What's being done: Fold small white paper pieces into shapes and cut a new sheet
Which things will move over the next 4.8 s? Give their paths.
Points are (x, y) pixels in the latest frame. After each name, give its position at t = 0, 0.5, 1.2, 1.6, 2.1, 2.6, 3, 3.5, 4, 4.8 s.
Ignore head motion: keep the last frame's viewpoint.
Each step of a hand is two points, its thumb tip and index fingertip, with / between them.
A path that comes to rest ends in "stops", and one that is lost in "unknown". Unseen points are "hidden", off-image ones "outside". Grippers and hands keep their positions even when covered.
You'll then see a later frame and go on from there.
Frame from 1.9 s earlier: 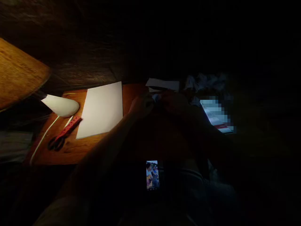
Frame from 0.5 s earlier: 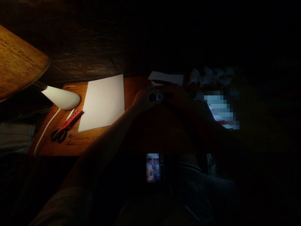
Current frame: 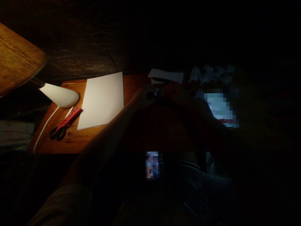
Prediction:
small folded white paper: (158, 94) (159, 95) (160, 96) (161, 97) (159, 98) (158, 99) (158, 100) (157, 101) (156, 100) (158, 98)
left hand: (155, 98)/(156, 97) (156, 98)/(155, 96) (157, 100)/(157, 96) (156, 100)/(158, 95) (161, 104)/(158, 98) (158, 100)/(158, 99) (157, 102)/(159, 100) (158, 103)/(158, 102) (158, 103)/(158, 103) (156, 103)/(156, 104)
right hand: (159, 90)/(160, 96) (158, 95)/(158, 92) (161, 97)/(158, 92) (162, 99)/(158, 94) (163, 100)/(161, 98) (165, 101)/(161, 100) (165, 101)/(161, 102) (165, 102)/(161, 103) (168, 102)/(160, 104) (168, 101)/(163, 102)

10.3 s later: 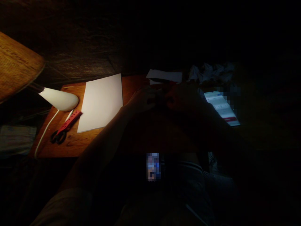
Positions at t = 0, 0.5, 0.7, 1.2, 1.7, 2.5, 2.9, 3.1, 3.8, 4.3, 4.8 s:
left hand: (154, 103)/(154, 103) (153, 103)/(154, 103) (153, 103)/(154, 102) (153, 103)/(153, 102) (153, 103)/(152, 102) (153, 101)/(152, 103) (153, 104)/(155, 104) (152, 105)/(154, 106) (151, 106)/(153, 107) stops
right hand: (168, 102)/(165, 100) (166, 100)/(163, 98) (165, 101)/(161, 97) (165, 101)/(163, 100) (163, 100)/(162, 100) stops

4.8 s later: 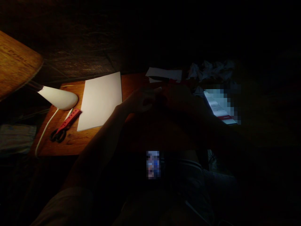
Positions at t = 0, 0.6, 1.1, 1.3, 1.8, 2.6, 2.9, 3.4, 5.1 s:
small folded white paper: (158, 96) (158, 96) (158, 96) (158, 96) (158, 96) (157, 96) (156, 95) (157, 83) (151, 89)
left hand: (150, 105)/(153, 105) (153, 102)/(154, 104) (152, 102)/(157, 100) (152, 102)/(156, 101) (153, 103)/(157, 101) (154, 102)/(157, 92) (155, 101)/(156, 95) (153, 86)/(148, 84) unknown
right hand: (161, 97)/(160, 96) (164, 98)/(161, 96) (164, 97)/(162, 94) (166, 97)/(164, 93) (169, 99)/(166, 97) (164, 96)/(163, 95) (164, 98)/(162, 97) (160, 89)/(165, 73) (156, 94)/(162, 95)

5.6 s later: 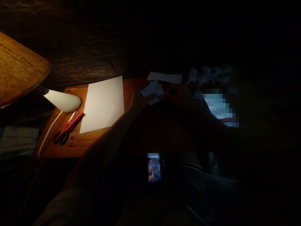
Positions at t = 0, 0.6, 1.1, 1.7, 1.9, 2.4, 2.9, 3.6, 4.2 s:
small folded white paper: (153, 92) (156, 99) (157, 101) (158, 98) (159, 97) (160, 98) (161, 98) (160, 101) (160, 102)
left hand: (158, 93)/(151, 92) (158, 105)/(154, 98) (155, 107)/(153, 98) (157, 105)/(154, 101) (158, 105)/(154, 102) (158, 105)/(156, 103) (159, 106)/(157, 103) (155, 104)/(157, 105) (157, 105)/(158, 106)
right hand: (155, 97)/(166, 98) (162, 99)/(165, 100) (162, 101)/(164, 100) (164, 99)/(165, 99) (164, 100)/(164, 98) (164, 100)/(162, 99) (163, 101)/(162, 100) (165, 104)/(162, 104) (167, 103)/(161, 105)

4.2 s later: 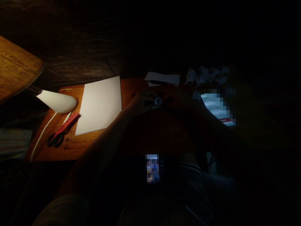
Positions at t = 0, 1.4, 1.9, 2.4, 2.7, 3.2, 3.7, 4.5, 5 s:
right hand: (165, 104)/(159, 106) (159, 103)/(160, 104) (160, 102)/(159, 101) (159, 107)/(158, 103) (162, 107)/(158, 104) (162, 107)/(160, 106) (160, 108)/(159, 107) (162, 107)/(157, 106) (164, 108)/(160, 109)

